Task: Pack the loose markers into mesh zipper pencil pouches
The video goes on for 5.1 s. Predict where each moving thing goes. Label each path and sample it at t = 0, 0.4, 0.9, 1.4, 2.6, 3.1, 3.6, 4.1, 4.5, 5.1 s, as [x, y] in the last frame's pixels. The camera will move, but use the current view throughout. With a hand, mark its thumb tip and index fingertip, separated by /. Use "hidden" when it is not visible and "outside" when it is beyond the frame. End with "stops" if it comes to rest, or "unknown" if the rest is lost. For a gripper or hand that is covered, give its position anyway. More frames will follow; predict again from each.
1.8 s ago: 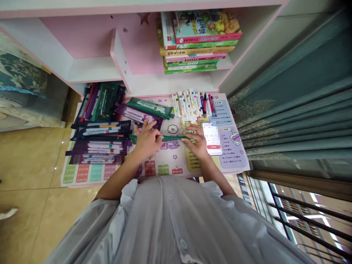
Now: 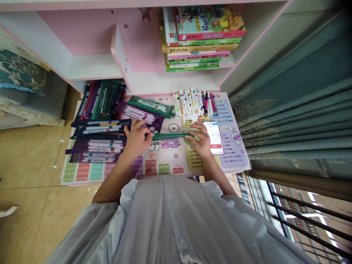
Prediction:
green mesh zipper pouch: [165, 136] [164, 136] [163, 135] [163, 136] [163, 136] [165, 142] [162, 144] [163, 139] stops
left hand: [150, 135]/[150, 138] [147, 134]/[147, 137] [144, 133]/[144, 137] [141, 133]/[141, 136] [135, 134]/[135, 136] [155, 137]/[153, 138] [157, 141]/[156, 147] [156, 138]/[156, 143] stops
right hand: [186, 136]/[187, 134] [187, 135]/[187, 134] [188, 135]/[188, 133] [188, 135]/[189, 133] [188, 134]/[189, 133] [187, 136]/[186, 134] [178, 129]/[179, 125] [165, 141]/[168, 144] [167, 134]/[170, 138] [180, 104]/[185, 104]

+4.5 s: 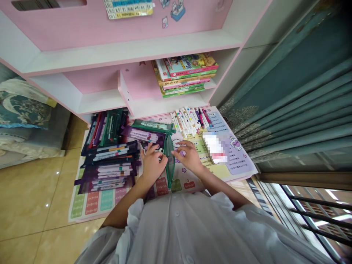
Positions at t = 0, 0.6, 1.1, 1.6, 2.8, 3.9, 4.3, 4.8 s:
white marker: hidden hidden [184, 127] [171, 146] hidden hidden hidden hidden
right hand: [173, 150]/[177, 153] [179, 121]/[183, 121] [179, 129]/[180, 131] [170, 158]/[172, 162] [175, 128]/[178, 125] [167, 157]/[168, 158] [173, 140]/[174, 141] [175, 127]/[177, 124]

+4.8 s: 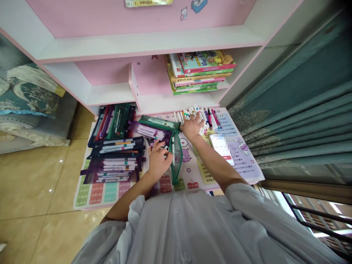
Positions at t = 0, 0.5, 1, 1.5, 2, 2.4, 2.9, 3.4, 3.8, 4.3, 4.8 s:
white marker with lime band: hidden hidden hidden hidden hidden hidden hidden hidden [178, 112] [186, 107] [176, 149]
right hand: [182, 126]/[184, 122] [185, 128]/[187, 127] [180, 162]/[182, 165] [176, 159]/[175, 159] [180, 121]/[179, 121] [178, 119]/[181, 115] [180, 117]/[180, 115] [178, 118]/[179, 114] [179, 118]/[178, 115] [185, 112]/[184, 114] [176, 151]/[177, 154]

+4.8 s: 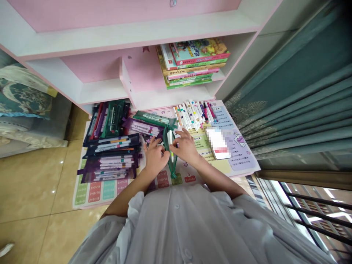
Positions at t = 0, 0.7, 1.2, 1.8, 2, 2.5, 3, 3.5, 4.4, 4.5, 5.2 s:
green mesh zipper pouch: [171, 152] [172, 151] [174, 154] [173, 154] [174, 154] [173, 159] [171, 153] [170, 150] stops
green mesh pouch with markers: [155, 119] [155, 119] [148, 118] [145, 117] [147, 115] [160, 118] [162, 118] [158, 117] stops
purple mesh pouch with markers: [145, 128] [145, 128] [144, 129] [140, 125] [143, 122] [143, 124] [144, 123] [146, 120] stops
white marker: hidden hidden hidden hidden hidden hidden [138, 114] [167, 141] hidden hidden hidden
right hand: [172, 146]/[172, 149] [169, 134]/[171, 136] [152, 123]/[154, 117] [143, 128]/[151, 113] [143, 124]/[154, 112] [135, 127]/[137, 120] [139, 120]/[142, 117] [171, 146]/[173, 149] [178, 119]/[178, 117] [177, 119]/[177, 115] [179, 118]/[180, 120]

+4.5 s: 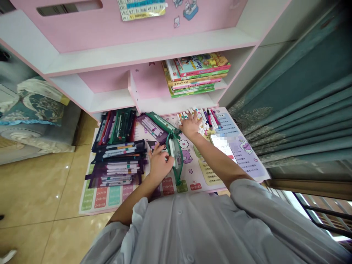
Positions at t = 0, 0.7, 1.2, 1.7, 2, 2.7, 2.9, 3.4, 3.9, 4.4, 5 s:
white marker: hidden [185, 113] [174, 144] [173, 149] hidden hidden hidden hidden hidden hidden hidden
orange and white marker: hidden hidden hidden hidden hidden [186, 130] [179, 140] [174, 148] stops
right hand: [181, 126]/[181, 122] [184, 125]/[184, 127] [175, 154]/[176, 156] [178, 142]/[179, 145] [183, 125]/[185, 124] [183, 132]/[184, 135] [181, 147]/[182, 151] [177, 158]/[178, 161] [176, 150]/[177, 152] [182, 126]/[184, 124] [185, 131]/[185, 134]

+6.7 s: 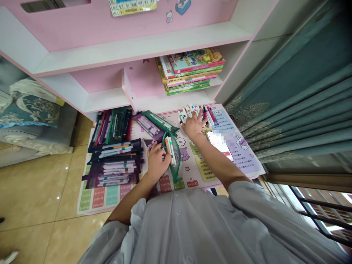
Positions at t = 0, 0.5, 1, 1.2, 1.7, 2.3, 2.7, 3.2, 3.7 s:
white marker with green band: hidden hidden [184, 118] [182, 124] [170, 144] [171, 149] [171, 150] [171, 150] hidden
white marker with dark band: hidden hidden hidden hidden hidden hidden [183, 124] [182, 125] [171, 145]
right hand: [184, 124]/[187, 122] [181, 124]/[183, 121] [185, 128]/[187, 131] [184, 135]/[187, 140] [173, 154]/[175, 159] [174, 144]/[174, 147] [181, 132]/[183, 130] [182, 134]/[184, 137] [173, 153]/[176, 157]

